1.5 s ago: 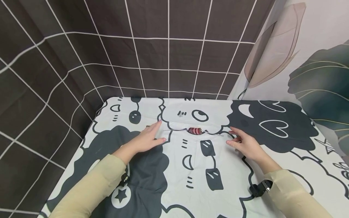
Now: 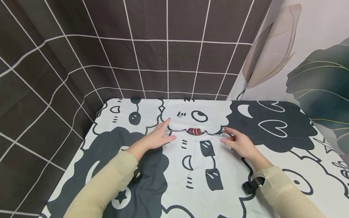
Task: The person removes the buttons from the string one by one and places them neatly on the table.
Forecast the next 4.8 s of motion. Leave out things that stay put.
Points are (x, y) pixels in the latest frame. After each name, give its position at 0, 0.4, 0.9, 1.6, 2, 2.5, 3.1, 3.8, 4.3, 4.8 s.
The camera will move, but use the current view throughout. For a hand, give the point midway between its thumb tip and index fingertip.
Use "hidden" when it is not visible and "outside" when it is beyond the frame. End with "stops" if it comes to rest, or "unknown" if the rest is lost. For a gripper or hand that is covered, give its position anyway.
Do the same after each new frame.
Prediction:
right hand: (225, 135) (221, 135) (219, 135) (214, 133) (211, 132) (207, 131) (206, 131) (201, 131) (200, 131) (199, 133)

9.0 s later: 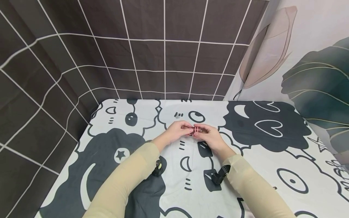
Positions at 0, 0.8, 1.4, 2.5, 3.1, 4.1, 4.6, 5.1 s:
string of red and white buttons: (197, 129) (197, 130) (197, 130) (199, 131) (200, 131) (202, 127) (203, 128) (206, 127)
dark red button: (194, 129) (194, 130) (193, 129) (190, 129) (186, 128) (180, 126) (178, 124) (177, 124)
left hand: (195, 129) (195, 129) (196, 131) (194, 130) (190, 129) (184, 127) (182, 125) (180, 125)
right hand: (196, 130) (195, 131) (195, 132) (198, 132) (199, 132) (202, 129) (203, 129) (205, 129)

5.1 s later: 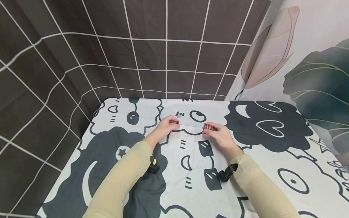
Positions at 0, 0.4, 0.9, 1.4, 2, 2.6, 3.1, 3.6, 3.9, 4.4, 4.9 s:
dark red button: (178, 123) (176, 121) (170, 120) (163, 122) (159, 119) (157, 120) (155, 124) (154, 125) (154, 126) (154, 125) hidden
left hand: (181, 124) (180, 122) (174, 121) (166, 122) (161, 120) (160, 122) (157, 125) (157, 126) (157, 126) (160, 123) (164, 124)

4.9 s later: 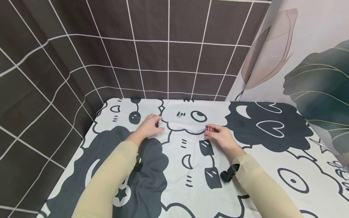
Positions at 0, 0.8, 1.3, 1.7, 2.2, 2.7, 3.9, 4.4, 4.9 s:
left hand: (165, 123) (173, 125) (177, 127) (180, 127) (186, 127) (189, 127) (196, 129) (198, 129) (200, 130)

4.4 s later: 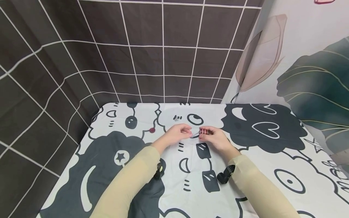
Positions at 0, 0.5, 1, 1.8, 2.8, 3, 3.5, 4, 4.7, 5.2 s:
small pale button: hidden hidden hidden (197, 132) (197, 133) (197, 133) (196, 133) (194, 133) (190, 132) (187, 132)

